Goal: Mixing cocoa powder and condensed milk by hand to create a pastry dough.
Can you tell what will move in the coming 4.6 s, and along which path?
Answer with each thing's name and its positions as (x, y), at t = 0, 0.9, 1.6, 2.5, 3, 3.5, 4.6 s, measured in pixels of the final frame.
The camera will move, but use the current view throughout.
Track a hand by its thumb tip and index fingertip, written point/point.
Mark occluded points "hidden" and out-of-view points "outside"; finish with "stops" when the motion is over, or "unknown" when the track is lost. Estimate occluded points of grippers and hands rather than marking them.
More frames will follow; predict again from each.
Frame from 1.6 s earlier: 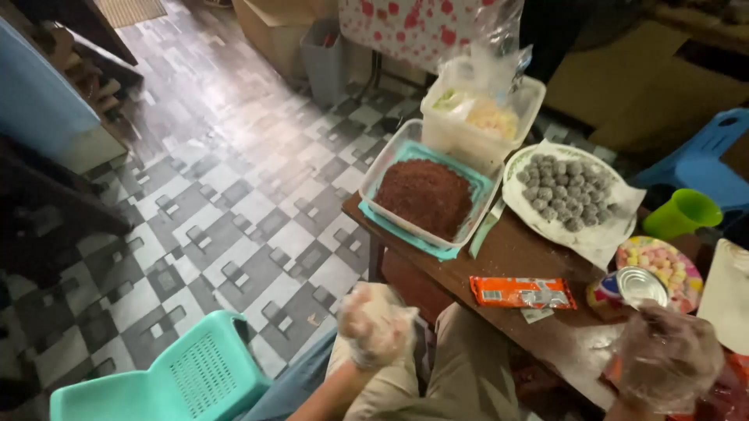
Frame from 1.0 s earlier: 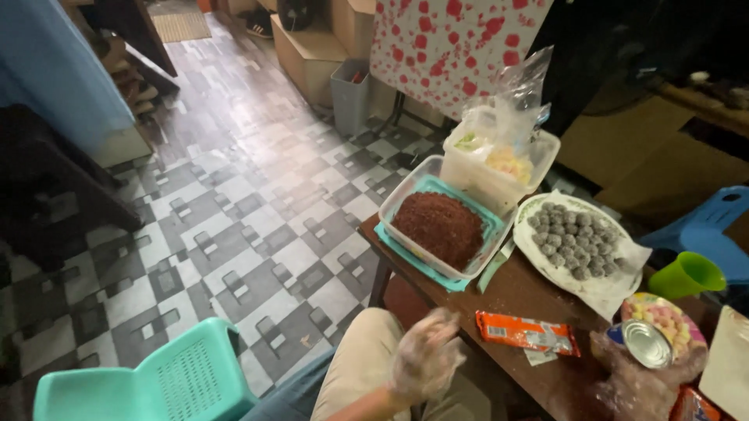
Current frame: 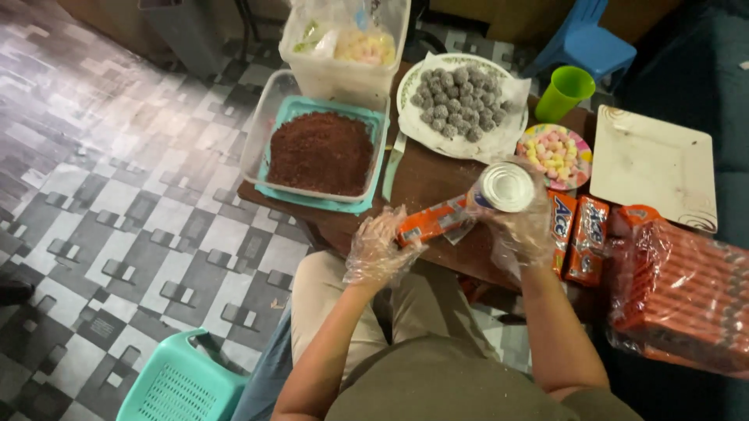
orange biscuit packet: (435, 220) (414, 223) (435, 215) (425, 223) (441, 212) (427, 217) (410, 200)
condensed milk can: (501, 191) (441, 190) (504, 184) (464, 194) (514, 175) stops
left hand: (419, 248)/(405, 207) (415, 241)/(400, 200) (421, 241)/(402, 203) (423, 241)/(403, 203) (423, 241)/(403, 203) (376, 238)/(350, 223) (383, 218)/(360, 194)
right hand: (464, 210)/(515, 158) (413, 224)/(429, 158) (476, 204)/(516, 147) (446, 225)/(455, 158) (486, 188)/(532, 150) (407, 228)/(407, 204) (405, 223)/(403, 208)

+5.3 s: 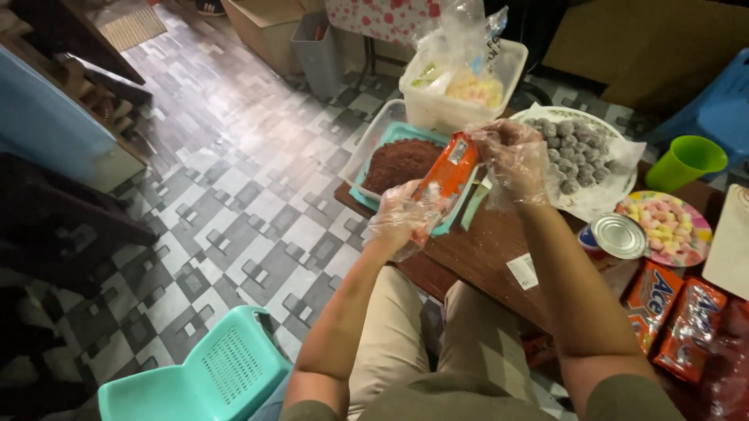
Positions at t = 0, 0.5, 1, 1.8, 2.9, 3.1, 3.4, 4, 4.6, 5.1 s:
orange biscuit packet: (445, 178) (431, 163) (405, 135) (423, 153) (421, 161) (421, 159) (429, 152) (435, 144) (407, 151) (401, 151)
mint green knife: (475, 202) (475, 202) (475, 202) (475, 202) (475, 202) (475, 202) (475, 202) (475, 202) (472, 204) (499, 195)
left hand: (436, 214)/(435, 190) (390, 181)/(391, 168) (367, 125)/(359, 120) (421, 129)/(415, 125) (408, 128)/(407, 126) (412, 137)/(414, 130) (411, 121)/(410, 122) (426, 139)/(420, 130) (398, 138)/(386, 113) (392, 122)/(387, 118)
right hand: (462, 139)/(469, 135) (470, 128)/(475, 128) (431, 142)/(441, 118) (441, 130)/(442, 138) (430, 128)/(430, 128) (439, 126)/(441, 111) (433, 134)/(439, 131) (439, 129)/(443, 122) (464, 193)/(486, 180) (512, 227)/(510, 213)

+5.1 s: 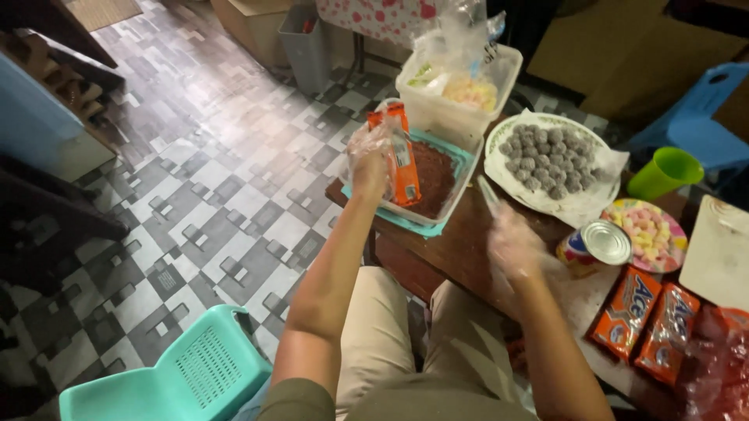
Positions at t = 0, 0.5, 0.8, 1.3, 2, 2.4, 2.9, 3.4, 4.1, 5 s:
orange biscuit packet: (399, 156) (408, 159) (405, 166) (410, 134) (397, 155) (397, 158) (403, 147) (402, 164) (423, 159) (425, 160)
mint green knife: (491, 201) (442, 165) (439, 161) (438, 157) (494, 168) (485, 204) hidden hidden hidden hidden
left hand: (391, 125)/(386, 122) (407, 144)/(380, 115) (420, 146)/(406, 115) (411, 134)/(412, 122) (382, 128)/(372, 102) (384, 126)/(377, 117) (383, 136)/(384, 117) (397, 133)/(392, 115) (425, 135)/(420, 129) (425, 137)/(415, 140)
right hand: (504, 234)/(502, 220) (466, 214)/(459, 181) (462, 204)/(474, 193) (443, 198)/(456, 196) (496, 213)/(481, 184) (503, 228)/(498, 202) (417, 131)/(424, 128) (417, 134)/(417, 130) (428, 135)/(432, 132) (423, 144)/(422, 142)

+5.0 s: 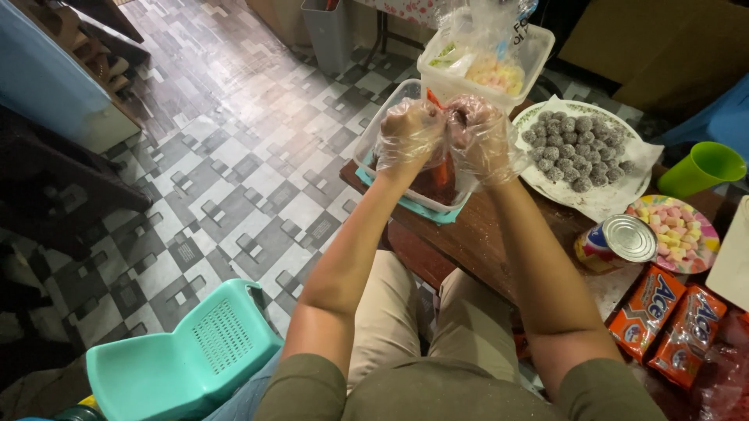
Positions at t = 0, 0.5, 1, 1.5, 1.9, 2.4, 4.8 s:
orange biscuit packet: (441, 143) (443, 127) (440, 138) (444, 139) (443, 141) (436, 139) (444, 129)
left hand: (443, 118)/(433, 121) (442, 117)/(432, 110) (437, 116)/(430, 116) (431, 120)/(435, 114) (445, 117)/(437, 116) (440, 114)/(435, 115) (430, 109)/(424, 115)
right hand: (441, 126)/(440, 124) (447, 109)/(448, 112) (447, 116)/(460, 112) (455, 116)/(460, 110) (445, 119)/(449, 116) (440, 126)/(445, 128) (488, 111)/(472, 104)

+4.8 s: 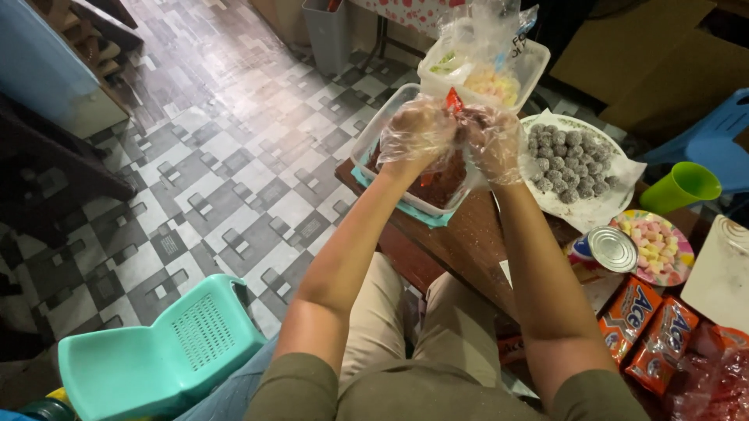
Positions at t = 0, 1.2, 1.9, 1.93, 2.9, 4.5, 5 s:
orange biscuit packet: (445, 134) (449, 127) (437, 158) (434, 159) (449, 111) stops
left hand: (432, 113)/(426, 118) (450, 125)/(445, 122) (460, 121)/(458, 112) (456, 124)/(455, 114) (465, 118)/(441, 108) (431, 106)/(433, 104) (437, 111)/(438, 110)
right hand: (488, 120)/(473, 112) (449, 114)/(458, 123) (464, 108)/(459, 108) (465, 106)/(460, 104) (465, 105)/(462, 101) (457, 104)/(466, 107) (464, 99)/(467, 119)

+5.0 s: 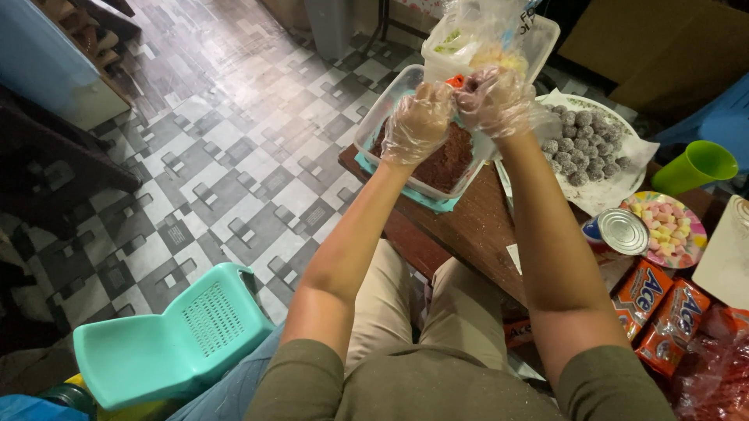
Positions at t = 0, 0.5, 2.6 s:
orange biscuit packet: (455, 89) (462, 86) (443, 109)
left hand: (442, 94)/(443, 93) (447, 95)/(448, 96) (434, 73)/(435, 87)
right hand: (470, 81)/(473, 102) (467, 82)/(470, 99) (461, 79)/(456, 70)

